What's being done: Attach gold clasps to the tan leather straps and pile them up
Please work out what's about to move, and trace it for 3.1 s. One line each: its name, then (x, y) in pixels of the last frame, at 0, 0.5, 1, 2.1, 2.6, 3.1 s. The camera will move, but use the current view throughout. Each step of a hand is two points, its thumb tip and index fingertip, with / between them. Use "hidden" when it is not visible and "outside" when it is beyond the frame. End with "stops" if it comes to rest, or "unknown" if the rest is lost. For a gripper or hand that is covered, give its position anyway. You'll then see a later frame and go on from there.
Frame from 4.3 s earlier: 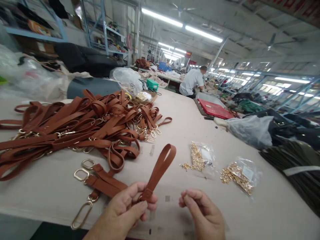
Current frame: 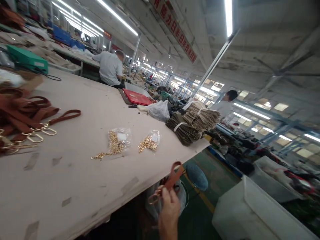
tan leather loop strap with gold clasp: outside outside outside outside (19, 195) (71, 184)

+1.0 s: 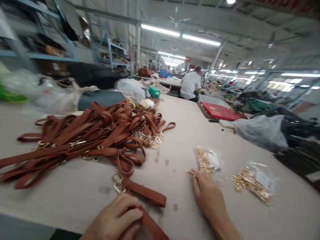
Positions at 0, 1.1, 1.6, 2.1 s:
tan leather loop strap with gold clasp: (143, 191) (143, 175) (165, 185) (190, 198)
tan leather loop strap with gold clasp: (151, 225) (140, 239) stops
left hand: (129, 220)/(142, 219) (125, 190)/(130, 176) unknown
right hand: (192, 177)/(190, 171) (193, 181)/(189, 179) (192, 175)/(188, 177) (208, 234)/(202, 228)

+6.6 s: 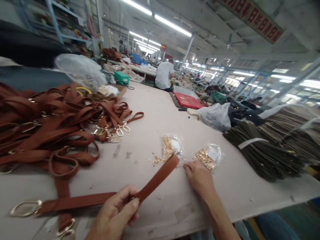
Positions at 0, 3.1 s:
tan leather loop strap with gold clasp: (78, 202) (106, 180)
left hand: (142, 200)/(140, 202) (60, 217)/(78, 210)
right hand: (186, 166)/(184, 170) (153, 167)/(153, 170)

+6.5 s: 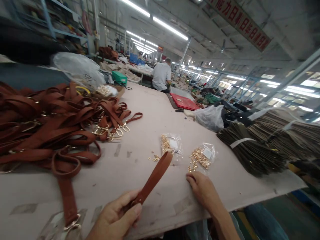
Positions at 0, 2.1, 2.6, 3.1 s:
tan leather loop strap with gold clasp: (154, 179) (254, 239) hidden hidden
tan leather loop strap with gold clasp: (67, 193) hidden hidden (99, 201)
right hand: (189, 176)/(185, 177) (244, 236)/outside (162, 188)/(157, 178) (149, 166)/(147, 162)

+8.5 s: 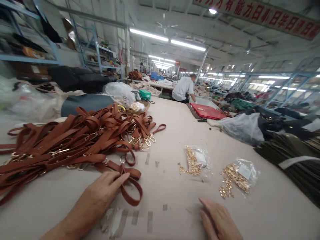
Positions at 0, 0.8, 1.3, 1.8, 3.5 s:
tan leather loop strap with gold clasp: (130, 188) (145, 211) (184, 196) (205, 220) hidden
tan leather loop strap with gold clasp: (127, 171) (150, 193) (147, 179) stops
left hand: (118, 184)/(131, 175) (139, 183)/(145, 187) (168, 215)/(167, 214) outside/(196, 232) unknown

